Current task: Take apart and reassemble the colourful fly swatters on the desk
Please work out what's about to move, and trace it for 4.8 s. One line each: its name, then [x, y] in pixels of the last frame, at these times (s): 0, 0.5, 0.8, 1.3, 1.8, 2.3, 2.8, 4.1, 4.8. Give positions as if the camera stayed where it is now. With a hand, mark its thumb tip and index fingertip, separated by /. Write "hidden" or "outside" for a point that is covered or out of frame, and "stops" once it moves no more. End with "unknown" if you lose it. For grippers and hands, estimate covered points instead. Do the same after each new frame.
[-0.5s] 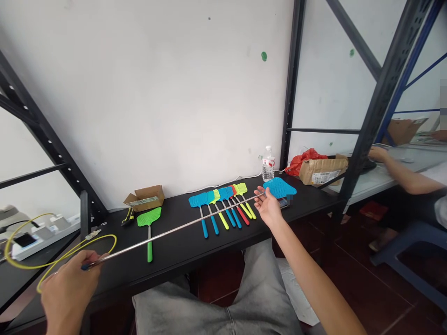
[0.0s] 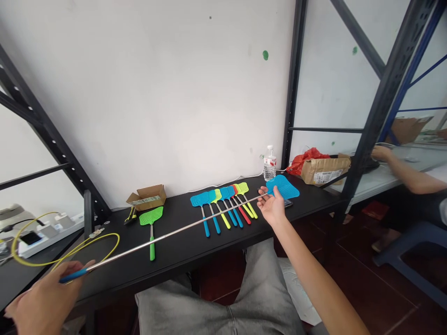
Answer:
blue telescopic fly swatter: [192, 225] [199, 225] [200, 223] [206, 221] [217, 218] [224, 218] [231, 218] [232, 223] [214, 224]
right hand: [274, 186]/[264, 188] [281, 185]/[269, 189] [278, 185]/[266, 191] [271, 189]/[258, 196] [269, 190]/[257, 199] [269, 192]/[258, 201] [255, 198]/[243, 209] [236, 215]/[222, 228] [223, 214]/[216, 219]

